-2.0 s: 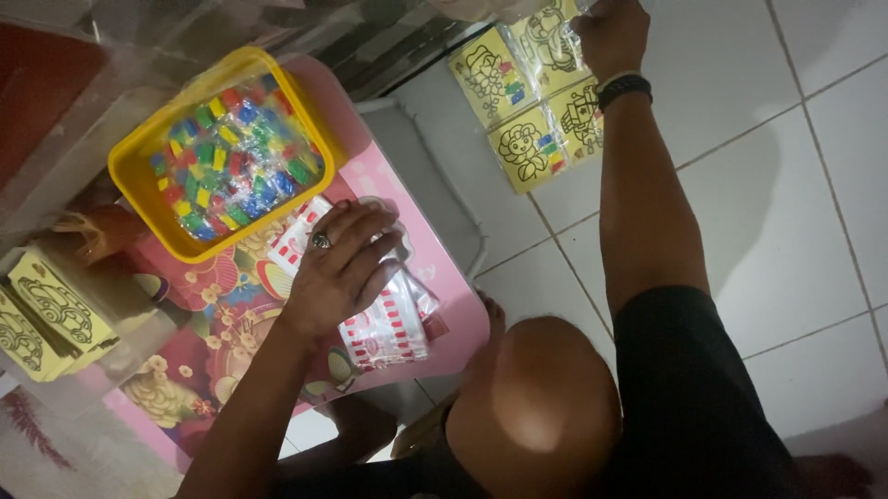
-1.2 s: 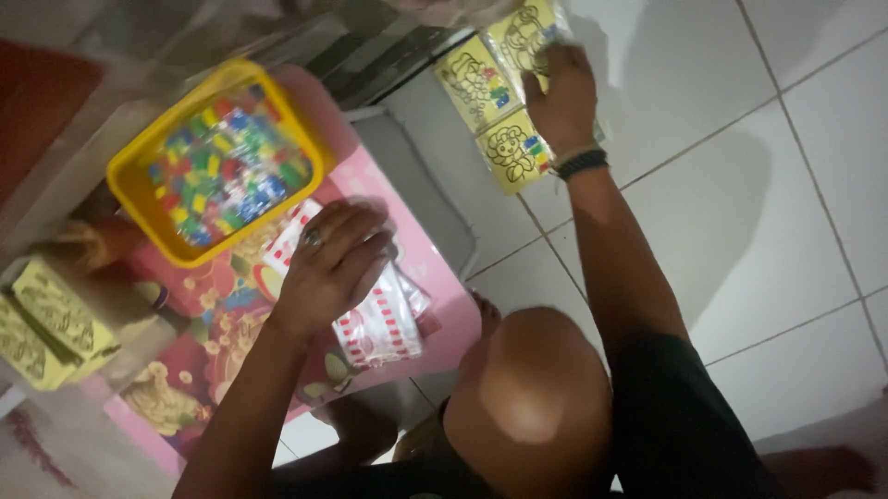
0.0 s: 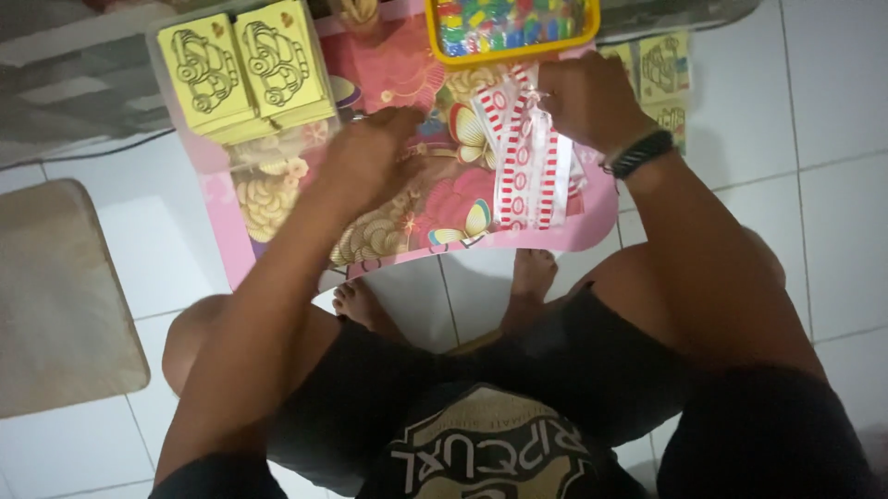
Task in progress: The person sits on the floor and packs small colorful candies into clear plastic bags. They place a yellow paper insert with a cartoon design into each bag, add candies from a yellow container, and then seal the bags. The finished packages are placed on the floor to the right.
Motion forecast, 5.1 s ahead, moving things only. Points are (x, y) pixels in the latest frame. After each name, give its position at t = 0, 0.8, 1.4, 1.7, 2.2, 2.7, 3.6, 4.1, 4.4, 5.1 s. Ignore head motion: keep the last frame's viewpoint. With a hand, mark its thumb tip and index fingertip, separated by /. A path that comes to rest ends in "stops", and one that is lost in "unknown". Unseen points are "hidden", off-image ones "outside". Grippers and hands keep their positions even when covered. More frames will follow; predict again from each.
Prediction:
stack of plastic bags with red-and-white strips: (530, 155) (531, 163) (537, 160) (532, 160) (540, 154) (519, 177) stops
clear plastic bag: hidden (532, 134) (539, 132) (540, 113) (562, 19) (553, 23) (376, 84) (374, 102) (378, 140) (404, 136)
left hand: (422, 162)/(423, 114) (509, 161)/(503, 157) (525, 162)/(516, 155) (519, 164)/(512, 158) (529, 155)/(524, 137) (482, 143)/(454, 72) (363, 110)/(355, 82) (359, 106)/(364, 113) (366, 132)/(367, 137) (379, 112)/(364, 134)
right hand: (550, 92)/(560, 106) (544, 106)/(561, 107) (568, 92)/(574, 107) (552, 64)/(541, 67) outside/(679, 27) outside/(616, 10) (392, 100)/(403, 104) (397, 98)/(390, 54) (413, 112)/(420, 67) (423, 118)/(410, 108)

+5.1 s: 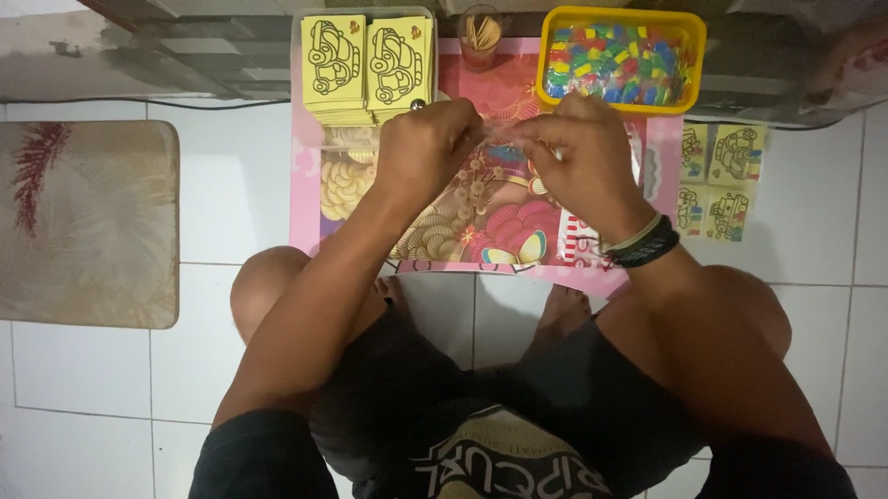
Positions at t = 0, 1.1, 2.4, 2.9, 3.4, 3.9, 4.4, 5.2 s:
clear plastic bag: (497, 150) (505, 155) (464, 160) (394, 129) (313, 102) (278, 113) (275, 119) (445, 138)
yellow card with cartoon car: (333, 60) (333, 60) (333, 60) (333, 60) (333, 60) (333, 60) (335, 62) (551, 30)
left hand: (479, 124)/(461, 139) (497, 169)/(508, 86) (442, 145)/(432, 156) (365, 119)/(375, 116) (282, 96)/(282, 98) (243, 118)/(240, 116) (244, 117)/(236, 114) (412, 139)/(419, 134)
right hand: (519, 137)/(510, 126) (522, 156)/(507, 133) (564, 84)/(552, 84) (624, 51)/(628, 64) (402, 96)/(403, 86) (357, 102)/(366, 83) (381, 62)/(370, 68) (593, 49)/(625, 6)

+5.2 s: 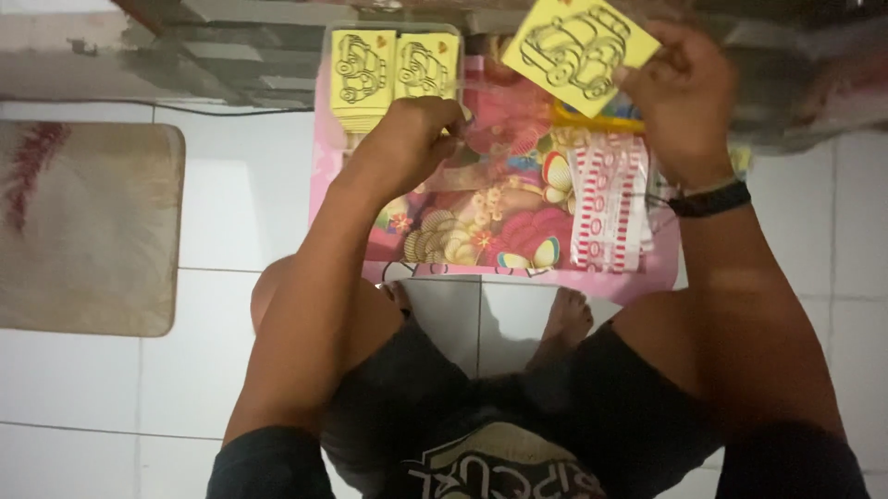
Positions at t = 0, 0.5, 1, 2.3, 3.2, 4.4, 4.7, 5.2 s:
clear plastic bag: (475, 146) (516, 181) (520, 189) (519, 174) (528, 169) (453, 159) (444, 147) (444, 143)
yellow card with cartoon car: (579, 50) (612, 106) (587, 107) (569, 125) (531, 176) (450, 170) (440, 158) (439, 155)
left hand: (442, 145)/(451, 141) (494, 170)/(493, 171) (507, 171)/(505, 172) (493, 165)/(505, 157) (516, 161)/(520, 165) (439, 127)/(446, 128) (422, 116)/(436, 119) (428, 119)/(431, 121)
right hand: (615, 69)/(646, 31) (668, 92)/(668, 76) (605, 111)/(647, 126) (597, 100)/(610, 107) (544, 143)/(547, 141) (514, 57)/(500, 69) (490, 71)/(500, 75) (557, 43)/(546, 47)

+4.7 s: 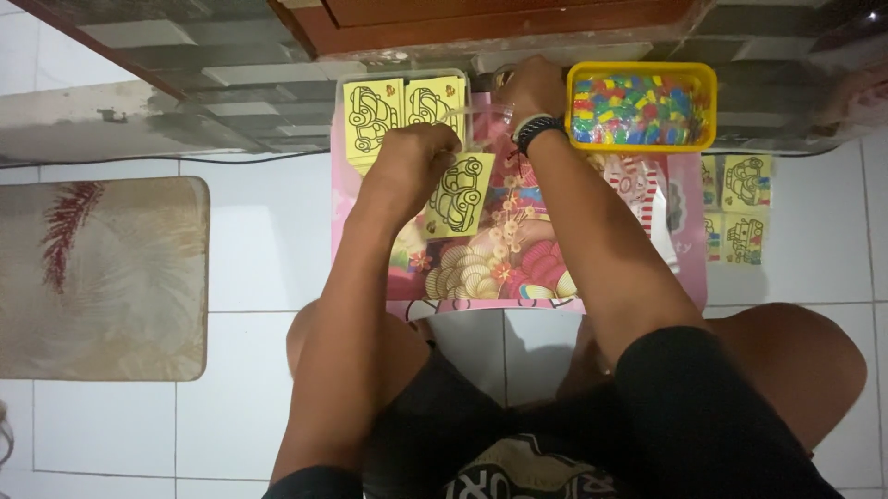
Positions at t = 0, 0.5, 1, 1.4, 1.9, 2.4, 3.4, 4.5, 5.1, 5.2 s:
clear plastic bag: (462, 183) (462, 180) (501, 173) (521, 174) (529, 175) (544, 194) (542, 202) (552, 205) stops
yellow card with cartoon car: (459, 194) (458, 194) (497, 186) (517, 191) (524, 191) (541, 210) (539, 214) (549, 216) (549, 209) (547, 207)
small packet of colorful candies: hidden hidden hidden hidden (666, 98) (616, 133) (593, 163) (616, 98) (574, 152) (567, 155)
left hand: (438, 154)/(453, 157) (445, 159)/(448, 160) (484, 150)/(472, 158) (502, 154)/(497, 152) (511, 153)/(509, 147) (534, 175)/(541, 175) (538, 178)/(542, 182) (541, 174)/(541, 180) stops
right hand: (500, 101)/(511, 104) (566, 70)/(555, 75) (649, 108)/(645, 110) (680, 92)/(672, 93) (678, 99)/(665, 109) (628, 119)/(629, 116) (557, 176)/(554, 171) (609, 111)/(598, 106) (554, 168)/(560, 155) (555, 166)/(582, 176)

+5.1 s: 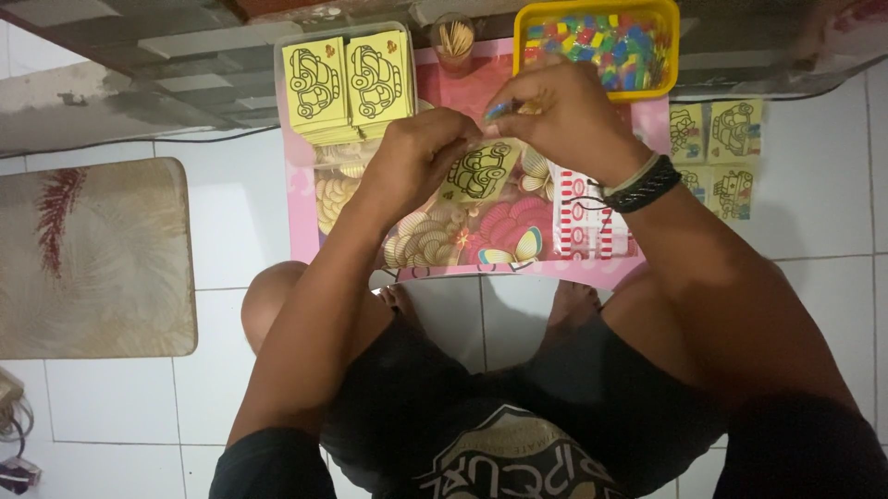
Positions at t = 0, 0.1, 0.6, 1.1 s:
small packet of colorful candies: (505, 109) (496, 114) (505, 123) (493, 142)
right hand: (485, 128)/(491, 114) (485, 125)/(513, 135) (502, 135)/(495, 123) (492, 132)/(497, 140)

